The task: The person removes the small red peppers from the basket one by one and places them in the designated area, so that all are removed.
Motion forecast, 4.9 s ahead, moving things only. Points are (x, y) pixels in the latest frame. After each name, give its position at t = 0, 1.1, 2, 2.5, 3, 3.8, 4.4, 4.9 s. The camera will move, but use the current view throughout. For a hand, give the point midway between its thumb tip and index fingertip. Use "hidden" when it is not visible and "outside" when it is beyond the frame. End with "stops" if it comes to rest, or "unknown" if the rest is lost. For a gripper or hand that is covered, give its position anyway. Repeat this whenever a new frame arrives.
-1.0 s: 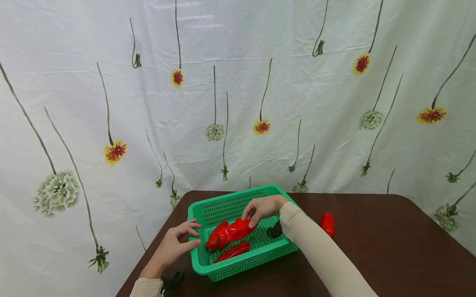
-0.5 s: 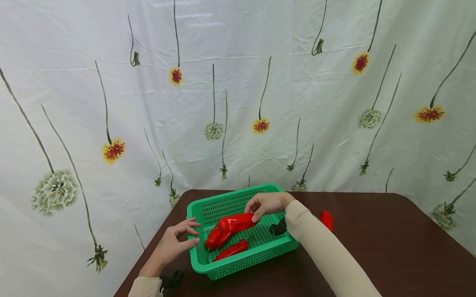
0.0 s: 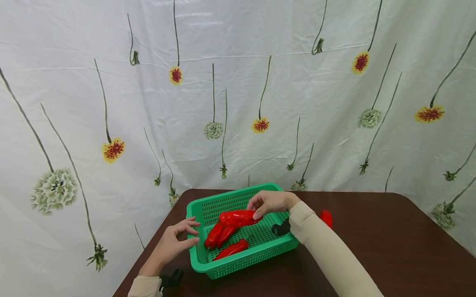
small red pepper: (238, 218) (250, 198) (266, 190) (273, 190) (280, 192) (292, 193) (302, 193) (310, 195)
right hand: (241, 217) (249, 203) (264, 198) (270, 199) (275, 199) (287, 200) (295, 200) (303, 202)

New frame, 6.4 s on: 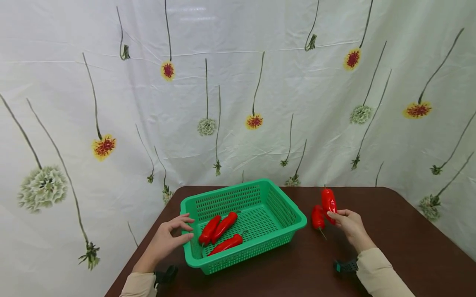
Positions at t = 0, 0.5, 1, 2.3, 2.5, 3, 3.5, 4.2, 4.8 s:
small red pepper: (329, 205) (333, 209) (332, 212) (332, 216) stops
right hand: (321, 212) (324, 216) (324, 219) (325, 222) (324, 223) (324, 224) (323, 225) (323, 223) (320, 213)

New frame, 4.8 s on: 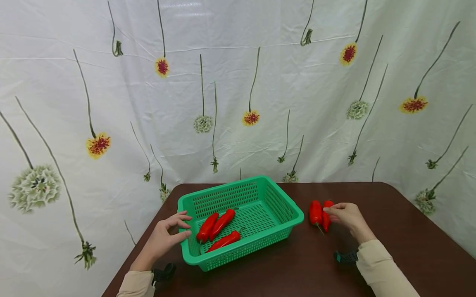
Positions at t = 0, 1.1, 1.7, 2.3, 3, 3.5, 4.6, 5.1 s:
right hand: (317, 209) (286, 195) (271, 190) (256, 200) (242, 208) (236, 212) (229, 224) (226, 227)

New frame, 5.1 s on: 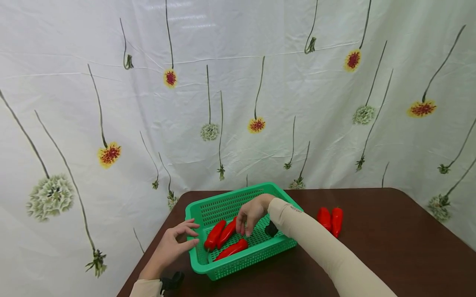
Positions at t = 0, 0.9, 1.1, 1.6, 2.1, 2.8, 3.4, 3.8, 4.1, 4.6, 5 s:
right hand: (233, 233) (230, 237) (230, 237) (230, 241) (233, 245) (238, 252) (238, 250) (237, 249) (236, 246) (235, 244) (233, 243)

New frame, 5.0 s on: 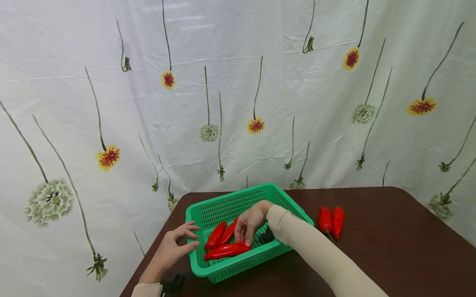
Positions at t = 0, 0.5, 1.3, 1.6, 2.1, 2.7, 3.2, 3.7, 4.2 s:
small red pepper: (228, 250) (227, 243) (226, 224) (228, 220) (228, 212) (231, 203) (236, 195) (241, 190) (249, 186)
right hand: (234, 245) (232, 239) (231, 225) (233, 222) (233, 216) (235, 209) (239, 203) (243, 200) (249, 196)

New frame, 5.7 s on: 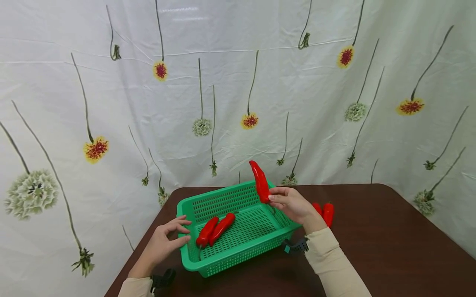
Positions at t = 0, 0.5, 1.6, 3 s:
small red pepper: (261, 181) (267, 181) (284, 178) (312, 178)
right hand: (258, 195) (263, 194) (279, 190) (303, 189)

